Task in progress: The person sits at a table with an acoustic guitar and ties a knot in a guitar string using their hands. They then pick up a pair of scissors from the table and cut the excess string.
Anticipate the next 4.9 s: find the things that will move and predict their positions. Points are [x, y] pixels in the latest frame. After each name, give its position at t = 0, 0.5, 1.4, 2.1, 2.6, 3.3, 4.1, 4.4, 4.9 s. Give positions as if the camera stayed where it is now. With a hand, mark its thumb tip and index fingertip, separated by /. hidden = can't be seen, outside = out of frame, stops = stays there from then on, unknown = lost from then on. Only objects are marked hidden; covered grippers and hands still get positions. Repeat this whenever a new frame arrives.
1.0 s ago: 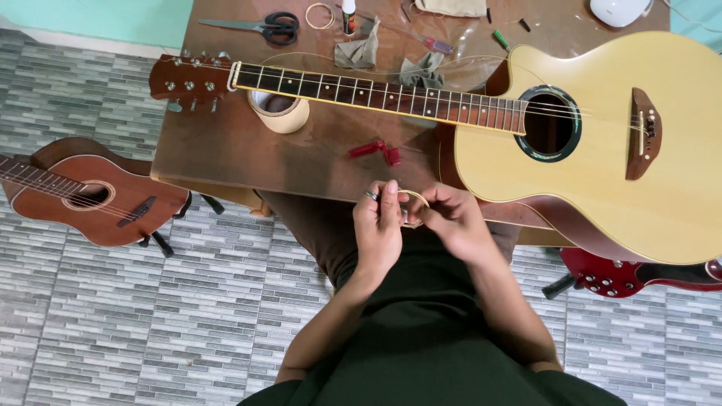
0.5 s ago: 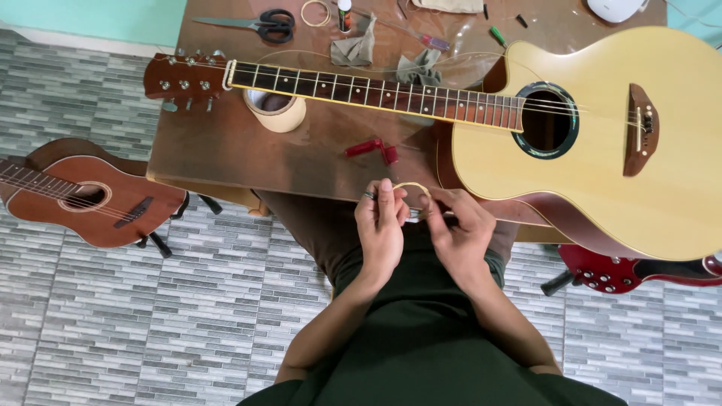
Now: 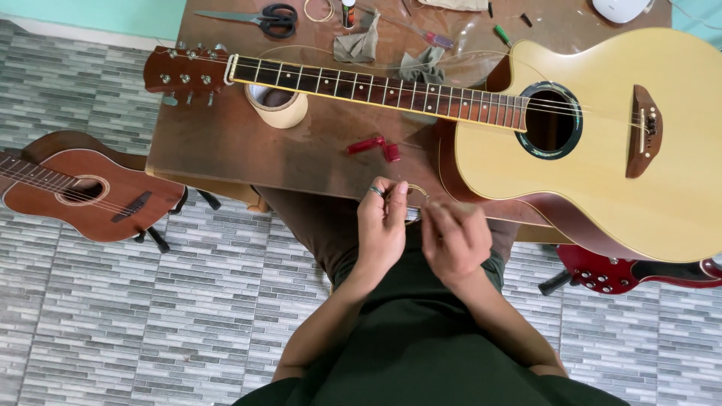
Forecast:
coiled guitar string: [411, 203] [419, 205] [411, 218] [414, 220] [414, 224] [406, 220] [416, 211] [421, 216] [424, 208]
left hand: [403, 186]/[410, 196] [415, 194]/[423, 204] [416, 201]/[419, 195] [415, 214]/[418, 206] [412, 222]/[420, 215] [409, 208]/[407, 212] [422, 204]/[420, 206] [425, 205]/[423, 212] [416, 202]/[425, 200]
right hand: [425, 201]/[429, 200] [431, 190]/[428, 184] [423, 203]/[419, 205] [427, 215]/[421, 211] [424, 219]/[419, 221] [421, 200]/[415, 210] [424, 208]/[418, 201] [435, 200]/[428, 207] [440, 190]/[430, 186]

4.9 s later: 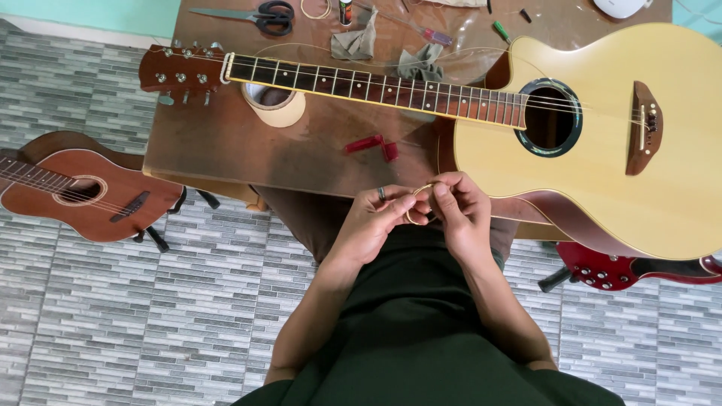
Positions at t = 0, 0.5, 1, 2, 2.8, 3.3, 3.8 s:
coiled guitar string: [423, 204] [421, 205] [412, 213] [408, 222] [391, 205] [340, 75] outside
left hand: [415, 198]/[425, 196] [415, 204]/[418, 193] [408, 202]/[413, 192] [392, 201]/[394, 217] [387, 200]/[390, 197] [342, 160]/[352, 157] [314, 146]/[320, 144]
right hand: [439, 186]/[429, 183] [426, 195]/[422, 186] [424, 205]/[421, 198] [416, 206]/[412, 209] [400, 191]/[397, 188] unknown

